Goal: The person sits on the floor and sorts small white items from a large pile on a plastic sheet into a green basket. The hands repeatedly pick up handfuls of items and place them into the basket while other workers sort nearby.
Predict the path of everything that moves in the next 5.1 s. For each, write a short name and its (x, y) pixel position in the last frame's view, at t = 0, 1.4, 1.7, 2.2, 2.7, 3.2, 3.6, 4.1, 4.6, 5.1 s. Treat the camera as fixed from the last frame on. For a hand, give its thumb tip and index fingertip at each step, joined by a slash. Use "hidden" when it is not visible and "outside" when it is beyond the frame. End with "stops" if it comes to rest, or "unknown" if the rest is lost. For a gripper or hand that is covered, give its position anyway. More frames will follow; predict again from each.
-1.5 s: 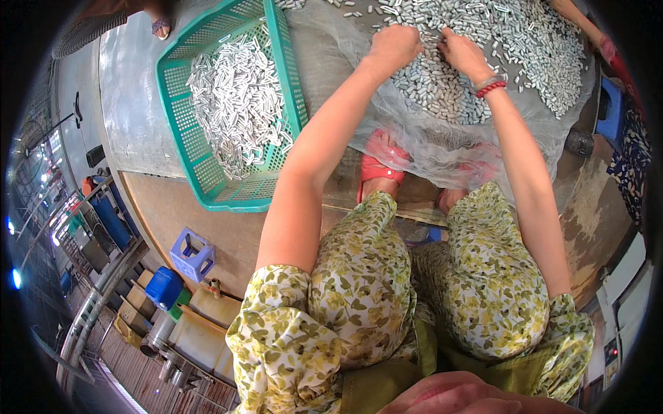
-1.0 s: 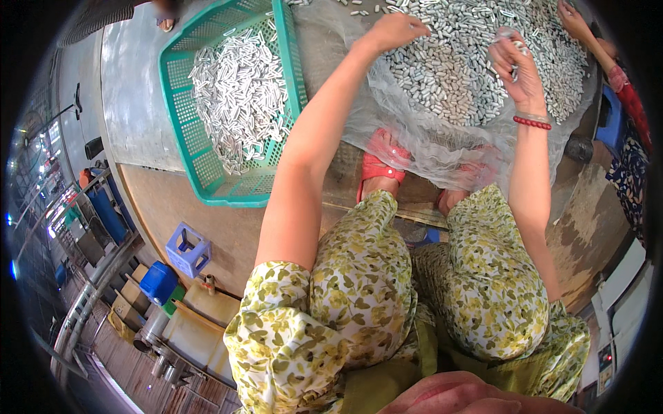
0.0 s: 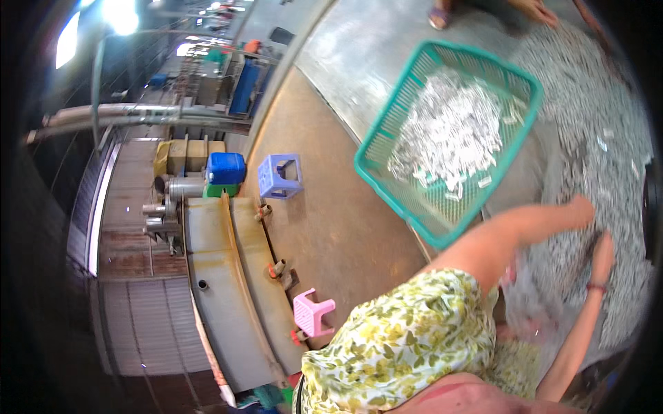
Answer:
handful of small silver metal pieces: hidden (592, 220) (515, 126) hidden hidden hidden hidden hidden hidden hidden
handful of small silver metal pieces: hidden hidden hidden hidden hidden (602, 238) (604, 246) (602, 248) (596, 250) (604, 238)
left hand: (580, 220)/(581, 217) (603, 207)/(606, 222) (516, 103)/(522, 117) (533, 139)/(534, 119) (590, 253)/(606, 223) (592, 235)/(598, 231) (591, 253)/(602, 239) (595, 252)/(601, 240) (595, 230)/(597, 220) (602, 239)/(605, 232)
right hand: (601, 239)/(605, 232) (627, 239)/(630, 225) unknown

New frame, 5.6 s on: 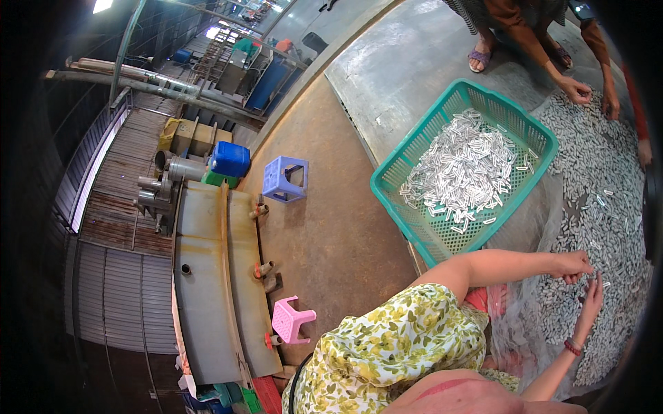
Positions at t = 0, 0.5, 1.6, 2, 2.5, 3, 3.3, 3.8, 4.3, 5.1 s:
handful of small silver metal pieces: hidden hidden (570, 271) (578, 266) (559, 219) (569, 250) (572, 266) (573, 262) hidden hidden
left hand: (590, 266)/(584, 271) (475, 172)/(471, 156) (577, 267)/(576, 271) (590, 257)/(576, 261) (572, 203)/(571, 214) (571, 246)/(572, 243) (577, 269)/(572, 274) (589, 243)/(582, 256) (550, 153)/(551, 133) (569, 251)/(570, 245)
right hand: (595, 281)/(597, 272) (575, 285)/(582, 272) (570, 313)/(576, 308) (579, 307)/(579, 307) (606, 332)/(603, 321) (577, 302)/(581, 304) (592, 308)/(586, 313) (596, 307)/(606, 292) (582, 314)/(589, 312) (583, 305)/(585, 303)

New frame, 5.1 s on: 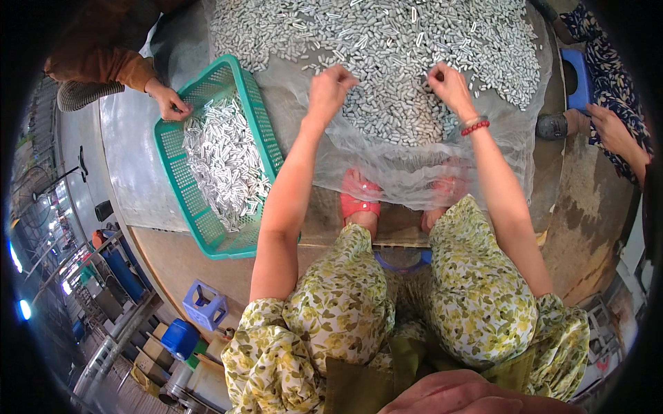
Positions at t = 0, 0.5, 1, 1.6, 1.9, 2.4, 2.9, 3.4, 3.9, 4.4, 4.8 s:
handful of small silver metal pieces: hidden (327, 74) (365, 84) (386, 91) (393, 99) (363, 95) (369, 94) (338, 99) hidden hidden hidden
left hand: (353, 81)/(348, 77) (339, 72)/(337, 64) (380, 84)/(380, 81) (389, 75)/(398, 83) (377, 72)/(404, 88) (362, 78)/(370, 89) (369, 75)/(381, 87) (337, 74)/(345, 82) (218, 128)/(189, 124) (333, 67)/(312, 37) (350, 66)/(346, 44)
right hand: (432, 79)/(432, 75) (406, 75)/(399, 66) (428, 76)/(429, 73) (433, 58)/(432, 51) (407, 80)/(402, 72) (417, 74)/(414, 65) (422, 64)/(423, 59) (403, 63)/(393, 56) (440, 48)/(447, 18) (424, 72)/(441, 34) (425, 76)/(433, 48)

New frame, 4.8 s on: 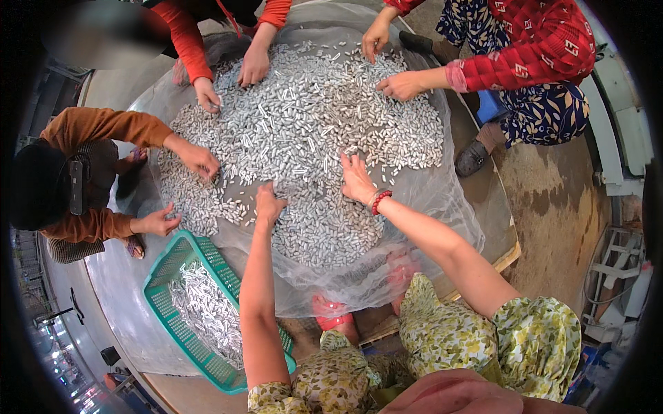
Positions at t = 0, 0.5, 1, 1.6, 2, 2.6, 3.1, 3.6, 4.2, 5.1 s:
handful of small silver metal pieces: hidden hidden hidden hidden hidden hidden hidden (297, 223) (285, 224) (268, 225)
left hand: (284, 200)/(274, 181) (310, 212)/(310, 203) (301, 219)/(307, 209) (343, 188)/(340, 186) (329, 197)/(321, 193) (310, 208)/(307, 194) (327, 203)/(311, 202) (298, 207)/(308, 209) (309, 222)/(312, 221) (267, 213)/(273, 217)
right hand: (346, 183)/(342, 154) (338, 208)/(329, 196) (335, 197)/(320, 182) (374, 191)/(362, 179) (354, 166)/(347, 159) (342, 178)/(343, 172) (372, 167)/(362, 167) (373, 169)/(362, 174) (345, 212)/(351, 205) (300, 186)/(306, 182)

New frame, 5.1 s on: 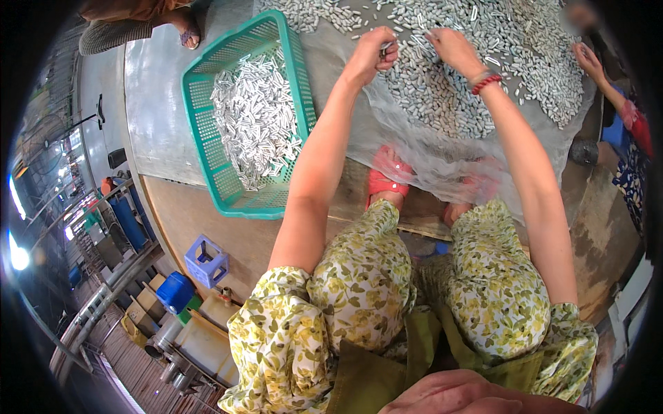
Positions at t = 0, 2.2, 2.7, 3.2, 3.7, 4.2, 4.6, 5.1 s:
handful of small silver metal pieces: (384, 49) (428, 101) hidden hidden hidden hidden hidden hidden
handful of small silver metal pieces: hidden hidden hidden hidden hidden (449, 56) (434, 75) hidden
left hand: (391, 35)/(395, 44) (427, 70)/(450, 76) (230, 109)/(228, 113) (428, 44)/(434, 34) (433, 61)/(433, 50) (450, 64)/(453, 59) (417, 52)/(440, 66) (237, 105)/(215, 105)
right hand: (433, 38)/(439, 40) (439, 93)/(430, 77) (480, 59)/(483, 57) (480, 77)/(476, 66) (460, 77)/(455, 68) (498, 72)/(501, 65) (472, 56)/(468, 40) (480, 62)/(485, 58)

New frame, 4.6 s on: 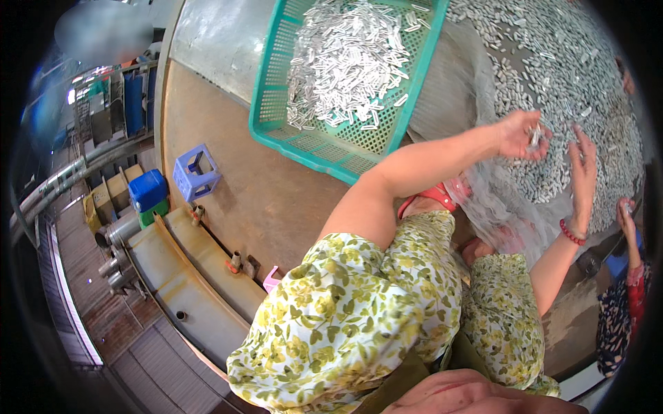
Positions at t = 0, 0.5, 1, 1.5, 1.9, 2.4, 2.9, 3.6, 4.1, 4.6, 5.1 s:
handful of small silver metal pieces: hidden hidden hidden hidden hidden hidden hidden (524, 96) (512, 93) (520, 88) (530, 83)
left hand: (535, 110)/(544, 132) (355, 40)/(330, 25) (549, 114)/(559, 116) (534, 110)/(541, 111) (526, 121)/(524, 119) (526, 134)/(525, 129) (515, 155)/(512, 149) (536, 94)/(544, 100) (511, 99)/(512, 94) (507, 90)/(507, 87) (544, 78)/(545, 90)
right hand: (569, 142)/(572, 129) (559, 142)/(563, 141) (529, 150)/(533, 143) (557, 158)/(559, 142) (556, 158)/(555, 145) (553, 160)/(554, 151) (539, 105)/(539, 98) (568, 144)/(566, 134) (529, 139)/(532, 129) (566, 167)/(571, 157) (538, 123)/(539, 123)

